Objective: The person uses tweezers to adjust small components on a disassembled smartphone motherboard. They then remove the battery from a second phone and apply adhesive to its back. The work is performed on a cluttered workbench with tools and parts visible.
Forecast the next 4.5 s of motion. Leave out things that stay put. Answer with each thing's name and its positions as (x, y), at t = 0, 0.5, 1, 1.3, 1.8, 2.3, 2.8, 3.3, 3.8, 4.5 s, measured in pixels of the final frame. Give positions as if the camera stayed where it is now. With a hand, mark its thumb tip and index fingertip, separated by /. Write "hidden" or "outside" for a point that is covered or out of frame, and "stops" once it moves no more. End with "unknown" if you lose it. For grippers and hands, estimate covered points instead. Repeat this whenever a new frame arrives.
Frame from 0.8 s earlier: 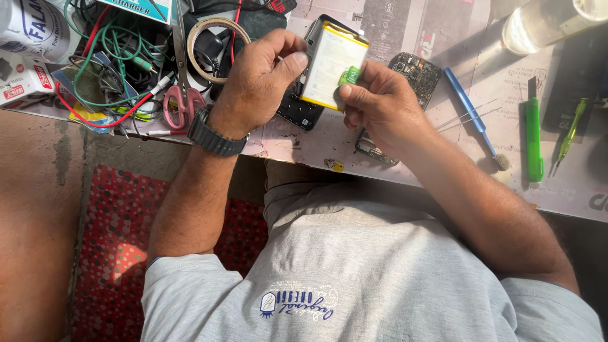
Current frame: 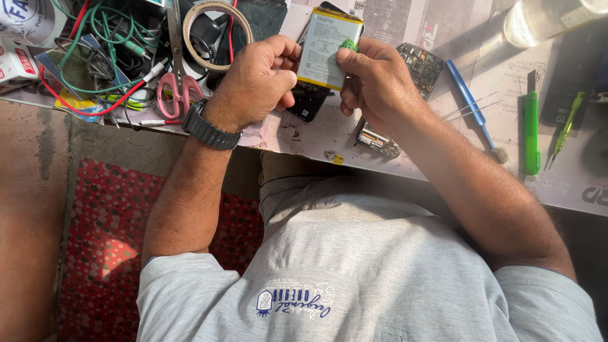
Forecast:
silver phone battery with yellow edges: (329, 49) (343, 45) (331, 58) (343, 65) (395, 104) (397, 109) (393, 101) (396, 100) (357, 94) (370, 98)
metal tweezers: (469, 110) (469, 110) (469, 110) (469, 110) (469, 110) (469, 110) (469, 110) (469, 110) (457, 145) (447, 164)
left hand: (292, 74)/(304, 60) (308, 54)/(310, 32) (306, 27)/(354, 43) (313, 32)/(373, 56) (378, 77)/(414, 103) (383, 80)/(407, 113) (379, 72)/(410, 105) (386, 76)/(413, 93) (345, 76)/(371, 74) (362, 88)/(384, 83)
right hand: (342, 50)/(331, 57) (358, 46)/(351, 54) (345, 123)/(340, 109) (405, 116)/(408, 103) (392, 119)/(452, 59) (399, 101)/(405, 83) (402, 125)/(410, 81) (465, 150)/(461, 135) (494, 139)/(480, 140) (463, 156)/(446, 152)

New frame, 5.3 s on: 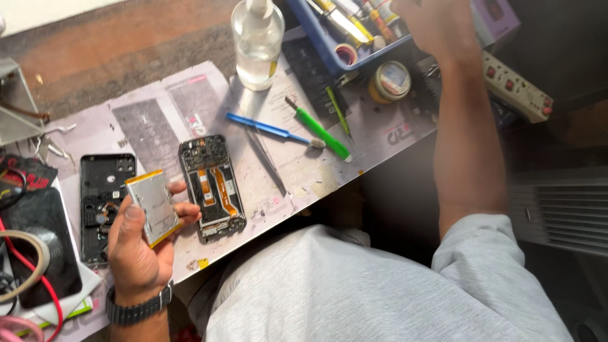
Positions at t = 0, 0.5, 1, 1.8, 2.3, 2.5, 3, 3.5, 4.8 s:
silver phone battery with yellow edges: (155, 206) (149, 207) (152, 192) (217, 195) (243, 179) stops
white and yellow glue tube: hidden outside (341, 37) (277, 126) (307, 116) (308, 125) (296, 148) (295, 157) (315, 131)
small white glue cap: hidden hidden hidden hidden (274, 161) (270, 173) (247, 183) (245, 182) (229, 199)
left hand: (130, 206)/(159, 182) (129, 210)/(154, 183) (146, 203)/(162, 169) (209, 191)/(205, 178) (239, 179)/(221, 158) (245, 182)/(224, 163) (254, 187)/(247, 183) (246, 182)/(243, 197) (236, 202)/(228, 200)

